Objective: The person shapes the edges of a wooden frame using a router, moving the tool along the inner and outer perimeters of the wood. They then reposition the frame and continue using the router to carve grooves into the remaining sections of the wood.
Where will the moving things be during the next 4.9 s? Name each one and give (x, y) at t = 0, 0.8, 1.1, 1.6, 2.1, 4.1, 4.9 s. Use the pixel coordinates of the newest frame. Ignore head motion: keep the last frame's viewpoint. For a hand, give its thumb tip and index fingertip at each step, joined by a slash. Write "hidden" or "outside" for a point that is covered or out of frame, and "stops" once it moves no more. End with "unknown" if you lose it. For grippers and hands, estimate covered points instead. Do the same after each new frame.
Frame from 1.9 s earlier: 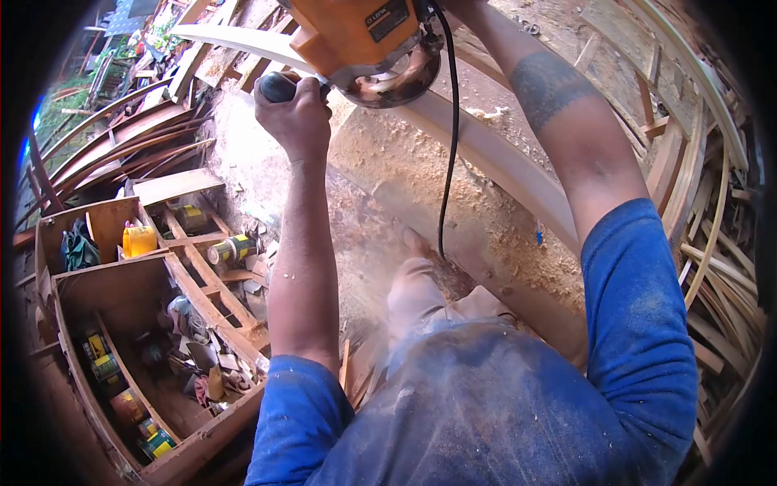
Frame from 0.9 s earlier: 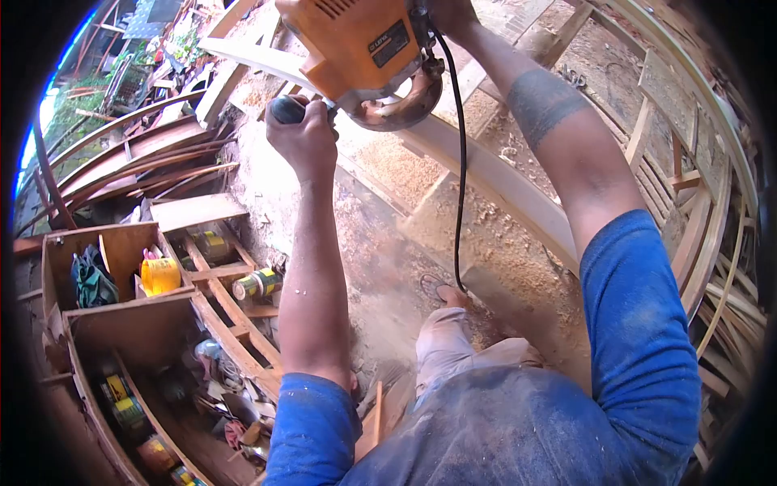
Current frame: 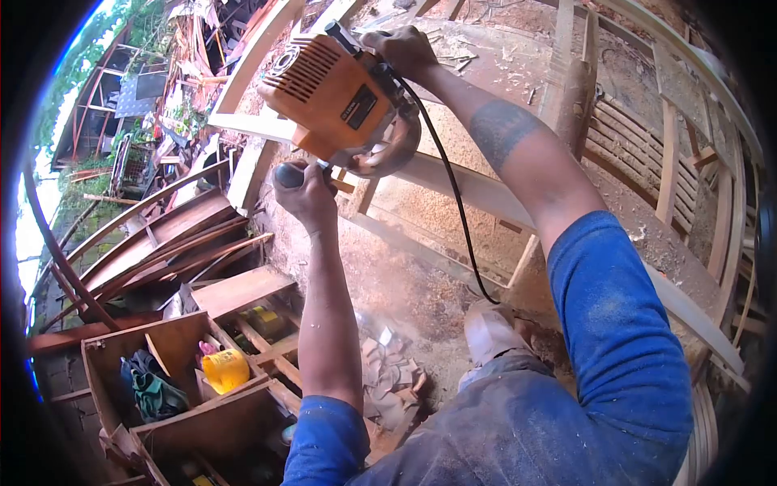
orange electric wood router: (340, 107) (280, 101) (266, 99) (244, 98) (226, 100) (207, 107) (201, 104)
left hand: (312, 164)/(302, 165) (260, 148)/(252, 147) (249, 145)/(241, 145) (227, 140)/(221, 141) (212, 135)/(208, 138) (189, 129)/(188, 131) unknown
right hand: (367, 40)/(375, 49) (302, 42)/(318, 55) (286, 49)/(301, 56) (259, 58)/(276, 58) (239, 62)/(254, 62) (213, 71)/(217, 69) unknown

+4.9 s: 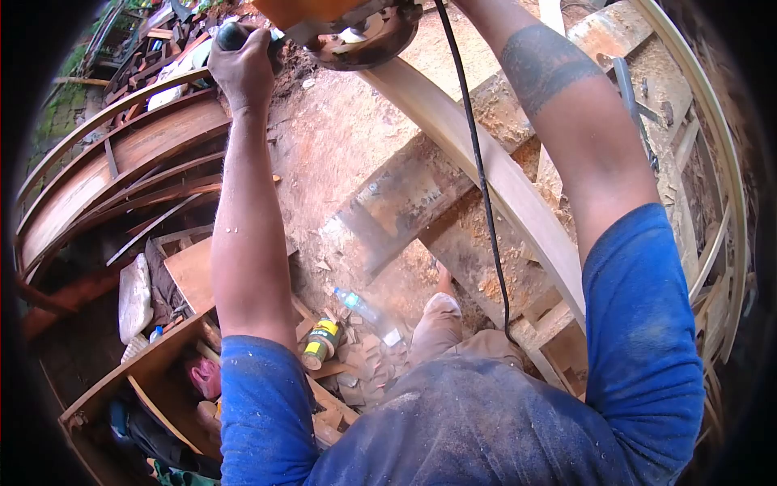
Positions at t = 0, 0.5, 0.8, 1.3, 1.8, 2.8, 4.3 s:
orange electric wood router: outside outside outside (631, 428) outside outside outside

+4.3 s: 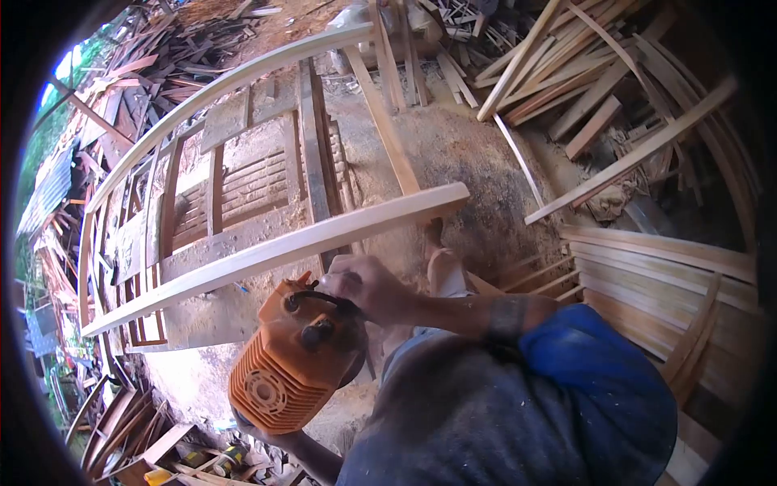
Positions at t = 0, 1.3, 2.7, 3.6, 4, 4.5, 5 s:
orange electric wood router: (297, 358) (539, 70) outside (250, 7) (213, 25) (180, 62) (144, 96)
left hand: (254, 405)/(230, 396) (522, 45)/(517, 40) outside (250, 5)/(247, 5) (220, 19)/(217, 20) (192, 49)/(191, 50) (147, 92)/(149, 93)
right hand: (325, 279)/(336, 292) (540, 74)/(531, 80) outside (246, 11)/(245, 20) (206, 31)/(206, 39) (172, 73)/(174, 80) (134, 107)/(137, 114)

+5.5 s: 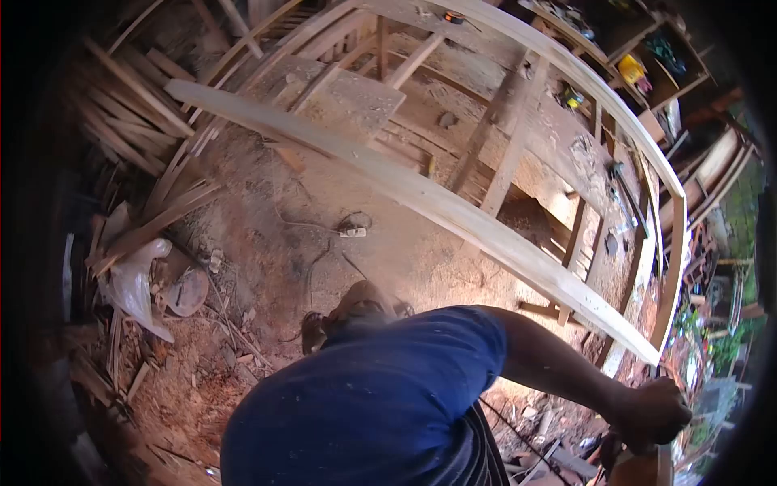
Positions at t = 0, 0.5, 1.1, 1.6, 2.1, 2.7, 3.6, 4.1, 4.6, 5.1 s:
orange electric wood router: (634, 468) (629, 353) (331, 61) (176, 47) (162, 58) (161, 59) (161, 61) (170, 61) (198, 64) (253, 72)
left hand: (645, 440)/(658, 428) (583, 320)/(596, 305) (244, 92)/(237, 81) (150, 80)/(147, 78) (143, 84)/(142, 84) (140, 84)/(139, 85) (143, 87)/(141, 88) (149, 88)/(146, 90) (173, 96)/(171, 97) (222, 115)/(217, 115)
right hand: (633, 383)/(630, 364) (654, 337)/(648, 315) (431, 23)/(413, 22) (197, 15)/(196, 23) (178, 36)/(183, 32) (181, 37)/(180, 35) (177, 40)/(179, 38) (192, 40)/(190, 36) (227, 39)/(225, 34) (285, 47)/(282, 39)

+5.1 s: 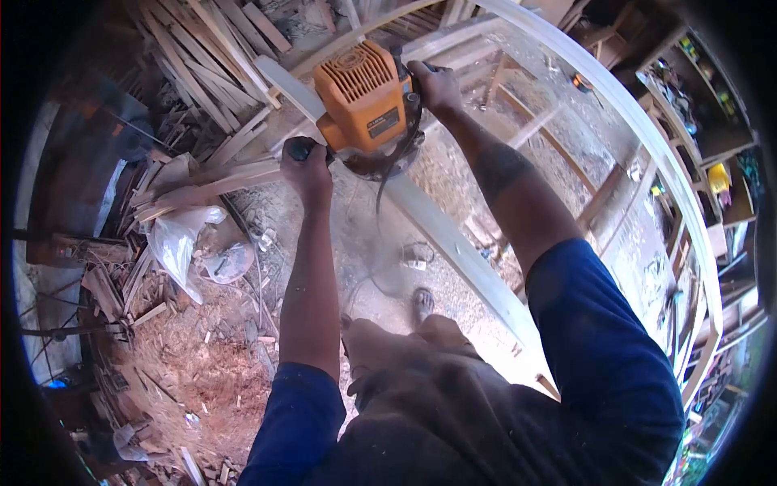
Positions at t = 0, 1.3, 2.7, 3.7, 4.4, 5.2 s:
orange electric wood router: (367, 103) (620, 403) (646, 470) (643, 476) (697, 411) (728, 345)
left hand: (319, 149)/(314, 147) (584, 434)/(580, 430) (628, 484)/(628, 483) outside/(618, 482) (687, 415)/(688, 412) (724, 345)/(724, 344)
right hand: (411, 82)/(409, 69) (645, 379)/(650, 372) (662, 461)/(662, 452) (666, 467)/(664, 466) (708, 408)/(704, 407) (734, 345)/(730, 346)

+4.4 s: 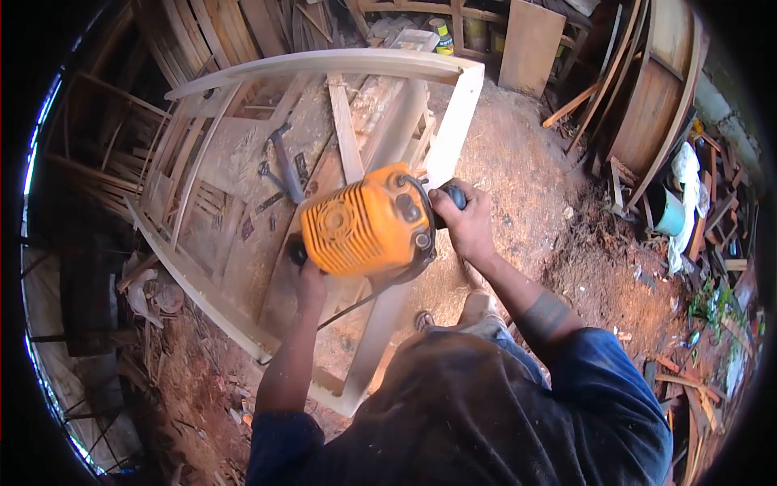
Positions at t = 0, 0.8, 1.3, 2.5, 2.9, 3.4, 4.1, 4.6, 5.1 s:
orange electric wood router: (368, 225) (445, 55) (459, 39) (256, 408) (221, 461) (155, 383) (120, 317) (113, 242) (110, 208)
left hand: (321, 248)/(311, 240) (396, 70)/(395, 69) (411, 48)/(406, 51) (237, 455)/(226, 459) (225, 485)/outside (154, 404)/(148, 404) (120, 325)/(116, 323) (112, 255)/(110, 252) (110, 223)/(108, 221)
right hand: (433, 196)/(435, 204) (492, 37)/(494, 53) (500, 24)/(500, 37) (247, 320)/(248, 314) (221, 415)/(223, 409) (152, 343)/(155, 343) (120, 291)/(123, 291) (115, 223)/(117, 225) (109, 191)/(112, 194)

